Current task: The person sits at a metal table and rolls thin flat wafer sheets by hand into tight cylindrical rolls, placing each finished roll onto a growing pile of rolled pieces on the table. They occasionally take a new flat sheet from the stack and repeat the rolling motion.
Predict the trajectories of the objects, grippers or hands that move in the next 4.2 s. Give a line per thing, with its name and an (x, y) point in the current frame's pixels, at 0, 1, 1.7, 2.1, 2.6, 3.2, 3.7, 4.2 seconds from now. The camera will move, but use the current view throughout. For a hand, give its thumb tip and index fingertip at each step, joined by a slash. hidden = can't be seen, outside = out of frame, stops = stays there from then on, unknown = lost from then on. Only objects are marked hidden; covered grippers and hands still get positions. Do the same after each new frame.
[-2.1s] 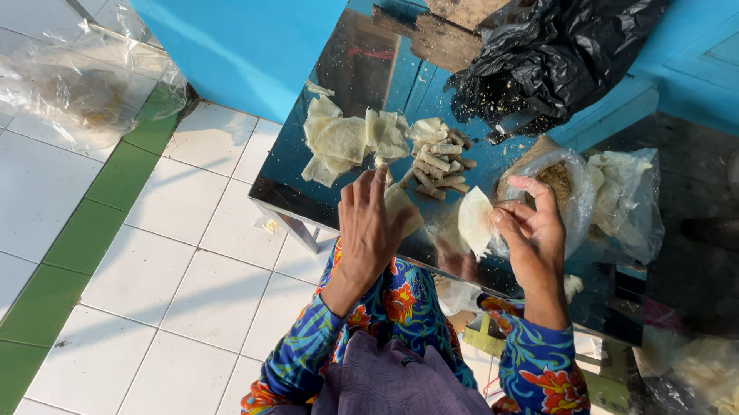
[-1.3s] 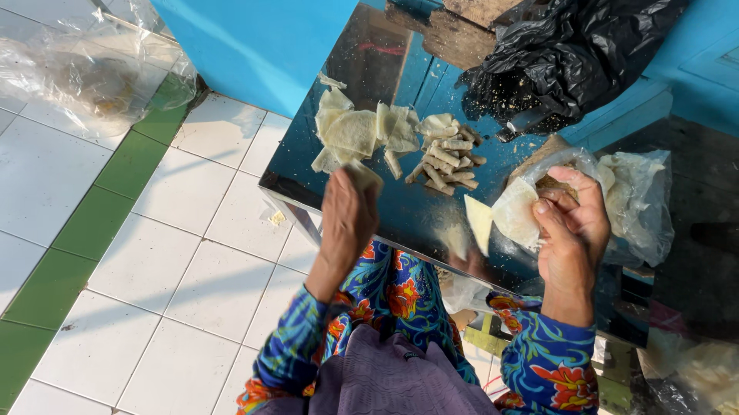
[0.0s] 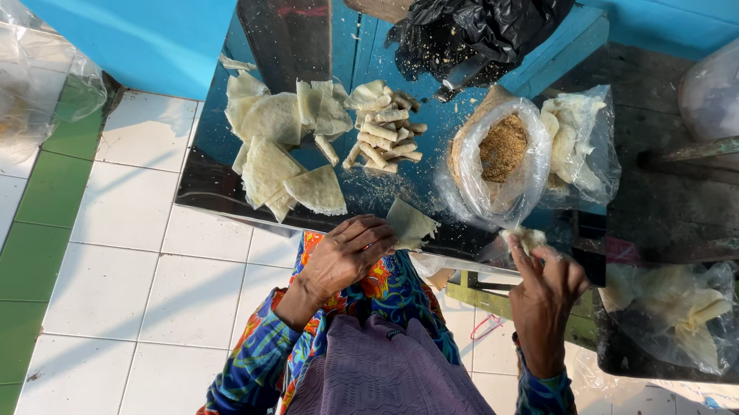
thin wafer sheet: (410, 224) (397, 226) (399, 231) (389, 225) (395, 220) (401, 216) (404, 218) (395, 214)
left hand: (382, 254)/(392, 239) (367, 254)/(380, 238) (367, 257)/(378, 241) (375, 250)/(380, 237) (380, 241)/(380, 232) (377, 260)/(389, 229) (379, 259)/(392, 228) (383, 252)/(393, 230)
right hand: (532, 270)/(511, 240) (446, 226)/(423, 207) (489, 150)/(496, 126) (399, 220)/(400, 201) (414, 244)/(412, 215) (427, 240)/(409, 228) (429, 231)/(442, 194) (418, 226)/(404, 197)

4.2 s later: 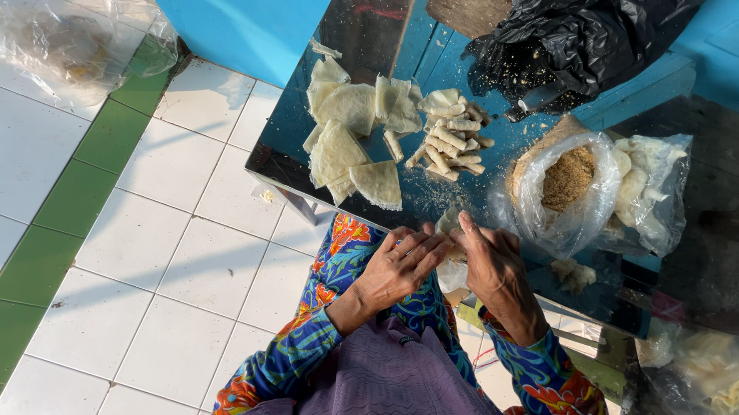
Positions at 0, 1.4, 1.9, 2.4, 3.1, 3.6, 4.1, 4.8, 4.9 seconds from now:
thin wafer sheet: (450, 227) (456, 229) (454, 227) (458, 229) (457, 221) (450, 199) hidden hidden hidden
thin wafer sheet: (378, 183) (378, 183) (378, 183) (378, 183) (378, 183) (387, 186) (389, 173) (437, 192) (440, 190)
left hand: (430, 262)/(446, 243) (442, 230)/(443, 227) (439, 238)/(446, 223) (442, 242)/(441, 228) (444, 238)/(456, 200) (373, 178)/(376, 158) (384, 165)/(378, 158) (429, 207)/(442, 192) (430, 208)/(445, 190)
right hand: (469, 244)/(466, 213) (466, 239)/(473, 183) (462, 234)/(468, 194) (463, 239)/(470, 195) (468, 241)/(468, 201) (458, 204)/(478, 154) (407, 187)/(412, 134) (448, 215)/(474, 169) (447, 227)/(480, 179)

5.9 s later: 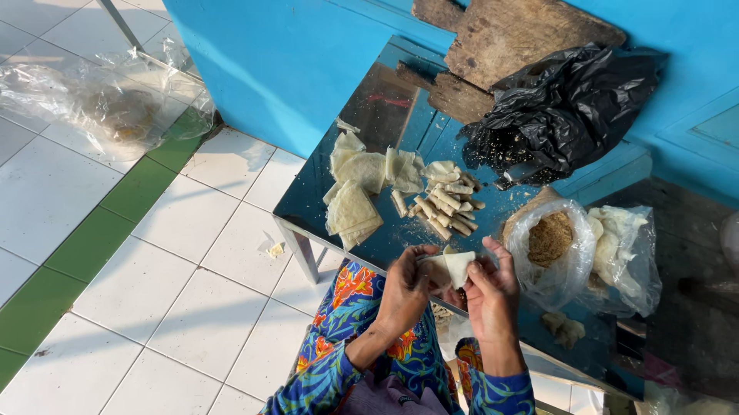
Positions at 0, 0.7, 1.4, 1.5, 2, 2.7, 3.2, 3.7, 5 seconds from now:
thin wafer sheet: (453, 269) (471, 267) (455, 272) (456, 273) (451, 277) (459, 276) (462, 276) (514, 271) (456, 295)
thin wafer sheet: hidden hidden hidden hidden hidden hidden hidden (404, 233) (386, 229)
left hand: (429, 264)/(436, 253) (413, 242)/(423, 226) (440, 276)/(445, 268) (443, 276)/(447, 273) (441, 277)/(445, 276) (449, 278)/(453, 279) (455, 282)/(458, 275) (393, 231)/(393, 225) (421, 310)/(445, 296)
right hand: (473, 266)/(486, 241) (486, 261)/(508, 236) (479, 270)/(505, 235) (477, 270)/(503, 235) (476, 273)/(510, 241) (474, 277)/(505, 252) (460, 289)/(500, 250) (526, 276)/(569, 256) (545, 360)/(515, 321)

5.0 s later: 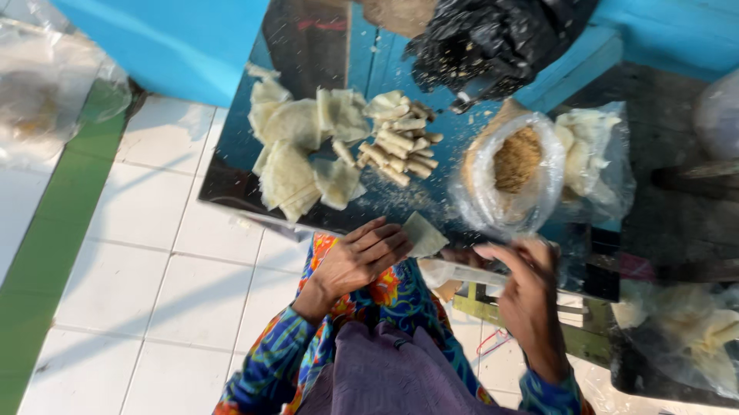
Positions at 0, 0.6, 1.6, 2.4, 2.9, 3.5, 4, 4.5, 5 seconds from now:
thin wafer sheet: (423, 235) (413, 236) (413, 239) (415, 236) (415, 232) (413, 227) (417, 227) (415, 221) (415, 220)
left hand: (387, 260)/(409, 241) (385, 259)/(398, 242) (393, 261)/(394, 246) (385, 264)/(401, 244) (394, 263)/(404, 235) (402, 241)/(406, 229) (403, 236)/(408, 225) (399, 245)/(404, 222) (401, 246)/(405, 225)
right hand: (519, 283)/(485, 251) (452, 240)/(421, 217) (523, 171)/(530, 135) (443, 245)/(444, 208) (440, 239)/(441, 199) (421, 235)/(420, 188) (424, 231)/(423, 195) (426, 235)/(425, 201) (424, 227)/(419, 199)

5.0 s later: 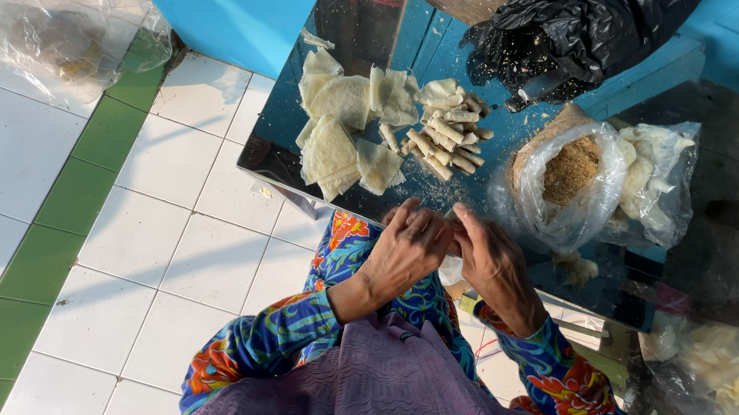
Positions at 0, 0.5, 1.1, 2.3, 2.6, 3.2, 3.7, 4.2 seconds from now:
thin wafer sheet: (453, 224) (452, 208) (454, 145) hidden hidden hidden hidden hidden
thin wafer sheet: (379, 166) (379, 166) (382, 167) (455, 214) (456, 235) (456, 243) (454, 238) (454, 238)
left hand: (433, 247)/(441, 227) (443, 222)/(440, 182) (373, 173)/(375, 162) (447, 238)/(452, 224) (448, 271)/(451, 247) (425, 264)/(451, 253) (419, 265)/(446, 250) (428, 262)/(446, 246)
right hand: (460, 232)/(462, 204) (480, 232)/(473, 184) (457, 158)/(467, 110) (507, 228)/(536, 183) (597, 297)/(597, 263) (573, 314)/(553, 294) (490, 246)/(462, 210) (487, 260)/(455, 240)

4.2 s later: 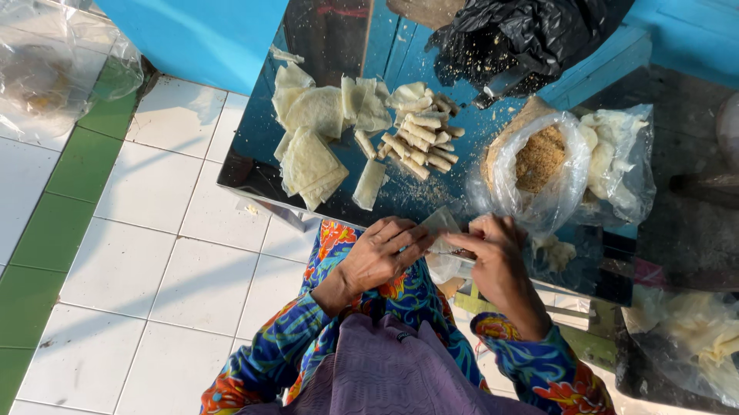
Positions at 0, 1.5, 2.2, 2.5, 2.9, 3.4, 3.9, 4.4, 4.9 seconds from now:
left hand: (417, 254)/(433, 236) (417, 254)/(421, 239) (421, 248)/(425, 235) (420, 252)/(430, 232) (415, 259)/(434, 230) (421, 250)/(438, 227) (427, 246)/(436, 228) (434, 233)/(440, 220) (437, 229)/(441, 213)
right hand: (474, 246)/(441, 230) (511, 186)/(532, 160) (452, 255)/(459, 228) (456, 248)/(458, 234) (456, 249)/(464, 233) (448, 243)/(457, 201) (451, 240)/(456, 207) (455, 233)/(461, 191) (454, 231)/(466, 183)

